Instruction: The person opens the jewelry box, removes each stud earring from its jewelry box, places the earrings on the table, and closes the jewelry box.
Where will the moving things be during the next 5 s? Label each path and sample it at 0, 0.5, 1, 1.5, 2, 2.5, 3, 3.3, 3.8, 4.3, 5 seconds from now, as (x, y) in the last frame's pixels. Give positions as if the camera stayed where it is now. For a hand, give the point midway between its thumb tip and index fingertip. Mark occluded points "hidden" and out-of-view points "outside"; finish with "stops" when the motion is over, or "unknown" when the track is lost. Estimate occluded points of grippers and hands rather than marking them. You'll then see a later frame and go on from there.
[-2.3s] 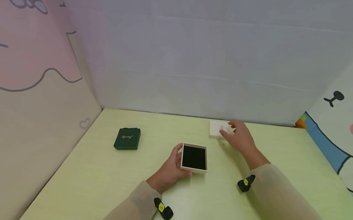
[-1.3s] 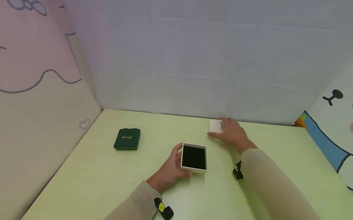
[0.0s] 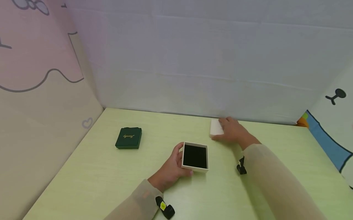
white jewelry box base with black insert: (195, 157) (195, 158) (195, 157) (195, 159) (194, 160) (188, 163) (187, 164) hidden hidden hidden hidden
white box lid with pink flower print: (218, 127) (217, 126) (208, 129) (202, 137) (199, 142) (193, 147) (192, 149) (193, 150) stops
right hand: (215, 129) (214, 128) (205, 130) (198, 139) (196, 143) (189, 148) (189, 150) (189, 151) (189, 152) stops

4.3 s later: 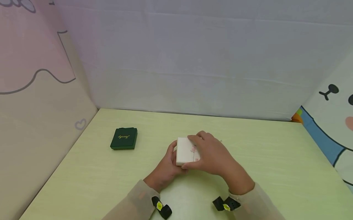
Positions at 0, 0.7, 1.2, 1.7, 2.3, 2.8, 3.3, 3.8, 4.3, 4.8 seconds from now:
white box lid with pink flower print: (189, 152) (188, 151) (188, 152) (188, 152) (188, 152) (190, 151) (199, 153) (203, 151) (214, 134) (217, 120)
left hand: (183, 154) (183, 154) (183, 154) (183, 153) (182, 154) (184, 153) (189, 153) (195, 151) (205, 132) (210, 120)

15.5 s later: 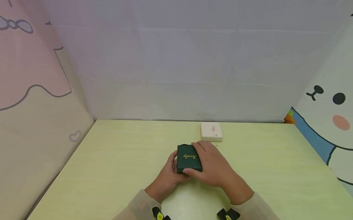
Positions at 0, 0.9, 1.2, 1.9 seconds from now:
green box lid with gold lettering: (189, 158) (191, 156) (191, 155) (191, 146)
right hand: (187, 156) (189, 154) (189, 154) (190, 144)

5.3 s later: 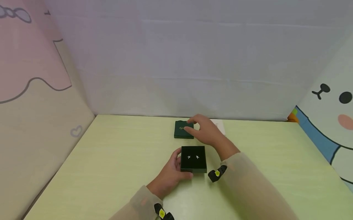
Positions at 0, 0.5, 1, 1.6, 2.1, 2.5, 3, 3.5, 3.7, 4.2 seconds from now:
right hand: (186, 125) (193, 142) (195, 151) (194, 152) (194, 155) (194, 156) (195, 158) stops

